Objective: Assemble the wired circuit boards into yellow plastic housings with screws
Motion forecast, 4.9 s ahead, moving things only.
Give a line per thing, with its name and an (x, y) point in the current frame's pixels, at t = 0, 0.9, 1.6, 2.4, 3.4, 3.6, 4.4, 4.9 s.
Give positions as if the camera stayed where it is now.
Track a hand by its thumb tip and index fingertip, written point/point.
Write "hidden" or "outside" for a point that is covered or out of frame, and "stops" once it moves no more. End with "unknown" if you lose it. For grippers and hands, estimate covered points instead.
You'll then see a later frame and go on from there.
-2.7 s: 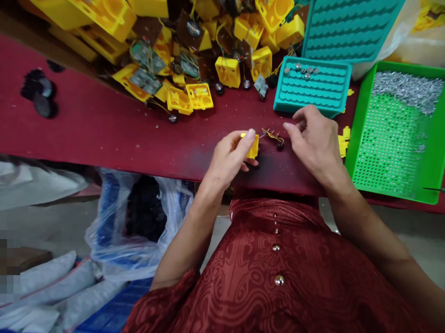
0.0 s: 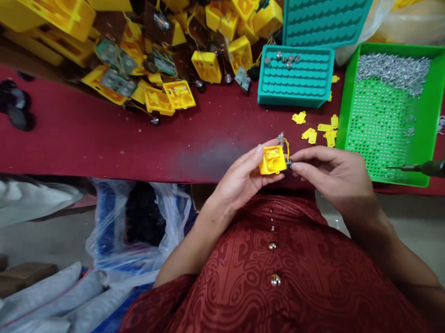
yellow plastic housing: (273, 160) (274, 155) (266, 144) (262, 165) (250, 159) (254, 161) (259, 165) (265, 162)
wired circuit board: (281, 141) (283, 138) (279, 121) (288, 134) (260, 177) (265, 179) (269, 165) (278, 163)
left hand: (265, 143)/(279, 142) (290, 155)/(282, 144) (295, 148)/(275, 129) (284, 169)/(276, 150) (243, 158)/(265, 146) (263, 162)/(266, 145) (274, 182)/(268, 146) (276, 181)/(277, 138)
right hand: (289, 165)/(284, 161) (287, 163)/(282, 169) (310, 154)/(315, 139) (292, 145)/(286, 125) (271, 177)/(256, 185) (277, 178)/(263, 187) (278, 166)/(271, 167) (288, 160)/(282, 165)

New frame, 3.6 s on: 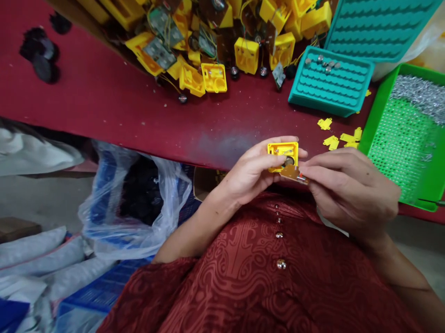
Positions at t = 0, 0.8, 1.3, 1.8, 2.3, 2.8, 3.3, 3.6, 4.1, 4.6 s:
yellow plastic housing: (283, 154) (288, 159) (295, 158) (294, 156) (294, 153) (300, 158) (305, 161) (302, 161) stops
wired circuit board: (293, 174) (298, 161) (309, 161) (320, 156) (303, 163) (301, 175) (306, 170) (307, 167) stops
left hand: (294, 157)/(297, 143) (303, 177)/(300, 143) (305, 177)/(310, 137) (323, 164)/(297, 145) (301, 167)/(300, 141) (309, 164)/(311, 149) (302, 170)/(311, 148) (308, 176)/(308, 147) (309, 172)/(307, 146) (310, 176)/(312, 148)
right hand: (304, 175)/(291, 181) (306, 163)/(300, 163) (319, 159)/(314, 163) (330, 157)/(326, 159) (314, 164)/(309, 166) (313, 176)/(306, 181) (318, 166)/(310, 166) (320, 165)/(315, 165) (321, 163)/(314, 166) (318, 160)/(310, 163)

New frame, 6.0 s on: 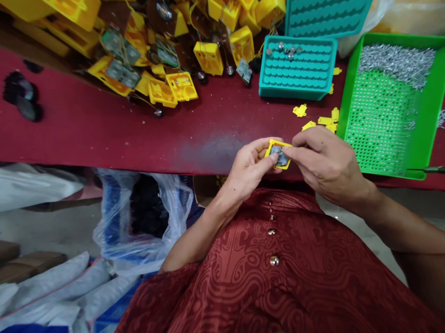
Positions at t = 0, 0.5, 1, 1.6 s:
yellow plastic housing: (278, 154) (297, 145) (308, 149) (310, 148)
wired circuit board: (279, 155) (296, 146) (308, 150) (309, 149)
grey electric screwdriver: (435, 169) (435, 169) outside outside
left hand: (285, 158)/(285, 145) (311, 147)/(301, 133) (325, 150)/(311, 141) (325, 148)/(313, 138)

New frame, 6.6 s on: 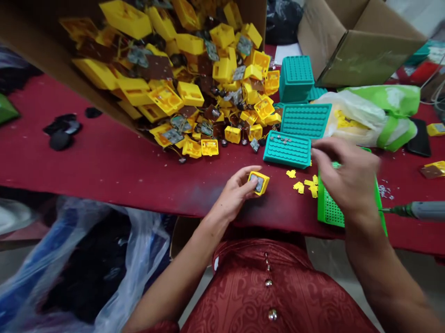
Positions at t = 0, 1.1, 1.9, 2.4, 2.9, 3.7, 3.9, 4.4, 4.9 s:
yellow plastic housing: (258, 183) (243, 177) (250, 178) (255, 181) (260, 184) (241, 178) (241, 179) (254, 179) (261, 182)
silver button battery: hidden (273, 138) (253, 176) (262, 179) (259, 181) (239, 175) (239, 176) hidden hidden
silver button battery: hidden hidden hidden hidden hidden (283, 138) (278, 139) (255, 178) (261, 180)
left hand: (268, 179)/(260, 170) (248, 178)/(246, 167) (256, 184)/(252, 167) (259, 186)/(258, 171) (263, 187)/(261, 174) (243, 175)/(242, 170) (244, 174)/(243, 169) (256, 182)/(253, 170) (264, 184)/(261, 173)

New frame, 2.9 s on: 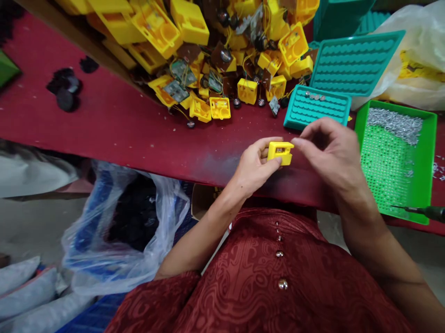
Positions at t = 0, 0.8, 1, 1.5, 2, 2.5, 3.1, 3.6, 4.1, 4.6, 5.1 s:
yellow plastic housing: (280, 154) (258, 146) (258, 147) (273, 147) (281, 151) (284, 151) (284, 152) (290, 160) (291, 170) (285, 161) (280, 161)
silver button battery: (279, 150) (255, 141) (255, 143) hidden hidden hidden hidden (284, 156) (286, 165) (279, 156) (275, 156)
silver button battery: hidden (312, 96) (306, 97) (275, 145) (282, 148) hidden hidden (288, 155) (290, 166) (283, 156) (279, 156)
left hand: (284, 157)/(282, 142) (262, 141)/(259, 136) (262, 141)/(260, 134) (276, 151)/(272, 137) (285, 154)/(281, 140) (285, 158)/(283, 141) (290, 151)/(283, 139) (294, 160)/(289, 149) (299, 170)/(293, 157) (292, 162)/(285, 150) (286, 162)/(281, 148)
right hand: (293, 139)/(300, 140) (313, 96)/(308, 99) (309, 97)/(304, 100) (276, 147)/(271, 148) (286, 148)/(283, 150) (284, 152)/(296, 146) (277, 164)/(281, 163) (307, 157)/(303, 158) (300, 164)/(299, 168) (326, 143)/(317, 147) (316, 153)/(314, 156)

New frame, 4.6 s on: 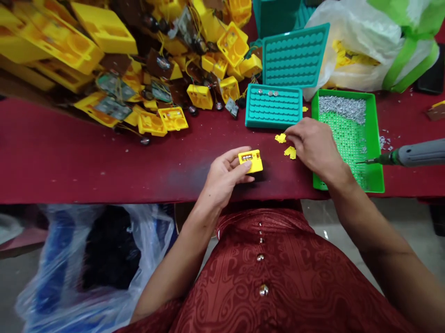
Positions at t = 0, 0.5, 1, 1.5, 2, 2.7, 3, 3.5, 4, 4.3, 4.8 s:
yellow plastic housing: (251, 162) (247, 162) (250, 161) (254, 161) (258, 165) (252, 169) (257, 174) (274, 173) (289, 171) stops
grey electric screwdriver: (416, 154) (416, 154) (416, 154) (416, 154) (416, 154) (416, 154) (416, 154) (416, 154) outside outside (444, 150)
small yellow battery cover: hidden (280, 147) (272, 151) (255, 161) (257, 162) (251, 164) (256, 170) (274, 170) (290, 167) stops
left hand: (256, 161)/(250, 150) (251, 163)/(246, 149) (254, 164)/(248, 148) (255, 168)/(253, 146) (260, 171)/(259, 152) (254, 163)/(253, 155) (264, 178)/(261, 162) (282, 179)/(280, 163) (300, 175)/(288, 157) (300, 173)/(288, 157) (300, 172)/(287, 156)
right hand: (289, 136)/(283, 141) (283, 147)/(282, 150) (275, 152)/(270, 153) (261, 158)/(260, 156) (262, 159)/(261, 156) (257, 153)/(261, 151) (255, 171)/(255, 165) (273, 172)/(275, 166) unknown

